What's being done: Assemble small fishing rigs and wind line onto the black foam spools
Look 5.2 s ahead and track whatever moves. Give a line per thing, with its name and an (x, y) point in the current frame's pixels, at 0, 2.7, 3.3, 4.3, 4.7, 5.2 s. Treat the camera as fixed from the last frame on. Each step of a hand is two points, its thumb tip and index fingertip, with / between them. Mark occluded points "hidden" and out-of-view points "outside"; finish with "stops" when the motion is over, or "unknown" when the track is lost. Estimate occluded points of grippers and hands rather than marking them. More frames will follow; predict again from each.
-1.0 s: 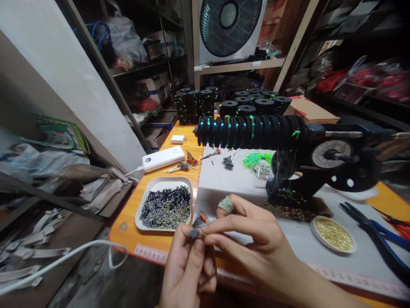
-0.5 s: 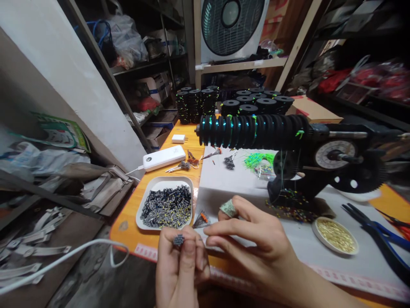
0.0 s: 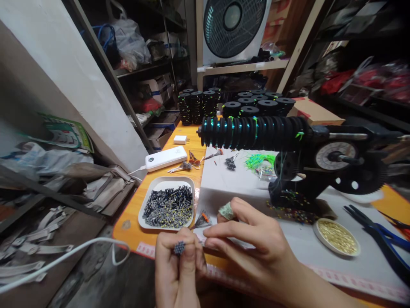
bunch of dark grey rubber stoppers: (179, 248) (126, 295) (185, 167) (179, 172) (170, 179) (184, 228)
left hand: (190, 242)/(191, 253) (124, 252)/(122, 240) (184, 183)/(185, 185) (181, 185)/(182, 186) (184, 186)/(182, 185) (194, 231)/(192, 234)
right hand: (214, 237)/(206, 236) (181, 297)/(187, 261) (202, 252)/(200, 256) (209, 246)/(198, 251) (212, 234)/(204, 241) (220, 250)/(216, 261)

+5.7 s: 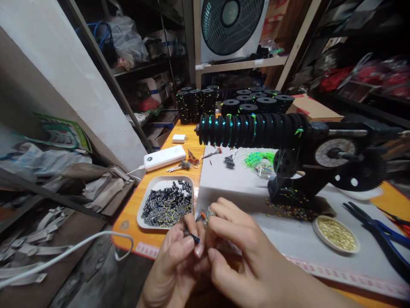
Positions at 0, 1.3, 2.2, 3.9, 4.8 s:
bunch of dark grey rubber stoppers: (186, 233) (186, 233) (165, 239) (134, 247) (126, 249)
left hand: (196, 236)/(192, 243) (198, 238)/(192, 244) (194, 241)/(191, 241) (161, 247)/(164, 230) (157, 245)/(167, 263)
right hand: (218, 252)/(221, 260) (216, 253)/(220, 258) (204, 237)/(194, 237) (186, 250)/(181, 242) (182, 216)/(174, 215)

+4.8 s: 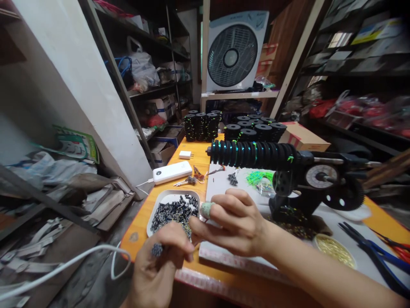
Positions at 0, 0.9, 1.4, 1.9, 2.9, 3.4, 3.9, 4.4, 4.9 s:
bunch of dark grey rubber stoppers: (157, 250) (169, 259) (171, 249) (172, 240) (204, 243) (195, 235) (190, 237) (193, 233) (194, 233)
left hand: (181, 248)/(192, 263) (184, 262)/(186, 275) unknown
right hand: (200, 224)/(194, 223) (215, 199)/(204, 204) (211, 236)/(195, 216) (215, 261)/(209, 265) (216, 236)/(208, 239) (218, 237)/(210, 244) (218, 236)/(213, 244) (218, 234)/(211, 243) (216, 239)/(209, 243)

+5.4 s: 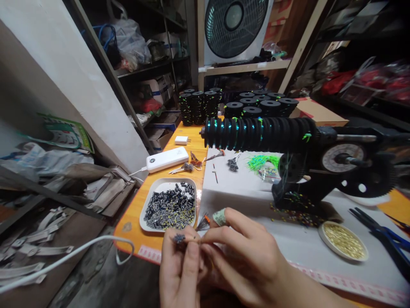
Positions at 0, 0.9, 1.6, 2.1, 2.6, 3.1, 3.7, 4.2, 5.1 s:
bunch of dark grey rubber stoppers: (179, 238) (169, 242) (161, 222) (158, 213) (178, 261) (189, 226) (190, 252) (173, 239) (153, 247)
bunch of orange rubber stoppers: (207, 219) (207, 219) (207, 219) (206, 219) (205, 219) (205, 219) (207, 231) (192, 227) (174, 236)
left hand: (198, 241)/(191, 244) (206, 238)/(203, 229) unknown
right hand: (213, 247)/(202, 246) (222, 232)/(214, 236) (215, 173)/(212, 162) (209, 227)/(209, 243) (224, 266)/(211, 257) (233, 240)/(227, 244) (223, 229)/(214, 231) (219, 237)/(217, 243) (224, 239)/(216, 246)

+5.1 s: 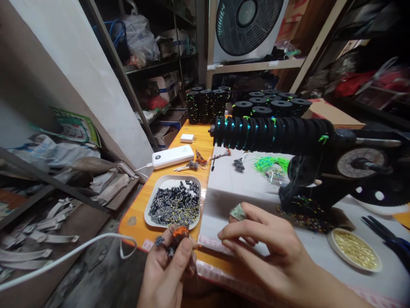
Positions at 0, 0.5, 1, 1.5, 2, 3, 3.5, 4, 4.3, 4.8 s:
bunch of dark grey rubber stoppers: (160, 241) (163, 243) (165, 243) (178, 263) (204, 235) (195, 225) (188, 231) (200, 232) (157, 270) (170, 248)
bunch of orange rubber stoppers: (181, 232) (185, 235) (186, 234) (195, 240) (211, 226) (207, 214) stops
left hand: (194, 238)/(190, 236) (196, 242)/(193, 241) (198, 241)/(195, 240) (203, 241)/(192, 236) (207, 233)/(212, 226) (211, 227)/(205, 241) (201, 233)/(196, 253) (210, 234)/(207, 247) (175, 254)/(177, 256) (169, 212)/(168, 217)
right hand: (231, 238)/(222, 245) (230, 243)/(221, 250) (229, 244)/(218, 249) (230, 246)/(221, 252) (234, 233)/(235, 241) (229, 231)/(220, 234) (223, 243)/(216, 242) (221, 240)/(212, 239) (225, 251)/(215, 255) (229, 246)/(224, 255)

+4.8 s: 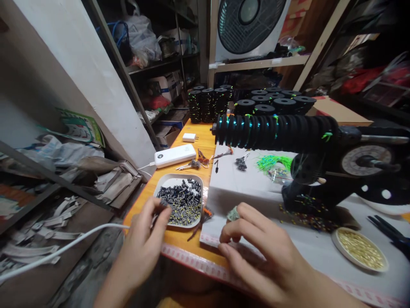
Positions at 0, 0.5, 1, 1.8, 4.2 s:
bunch of dark grey rubber stoppers: (172, 244) (181, 228) (188, 215) (190, 215) (179, 232)
small black rig sleeve with swivel: hidden hidden (190, 232) (196, 235) (226, 168)
left hand: (171, 209)/(170, 214) (187, 211)/(185, 218) (212, 222)/(204, 230) (218, 224)/(207, 233) (194, 236)/(195, 238)
right hand: (230, 243)/(225, 251) (229, 241)/(223, 245) (230, 241)/(232, 246) (231, 245)/(241, 251) (219, 258)/(213, 265)

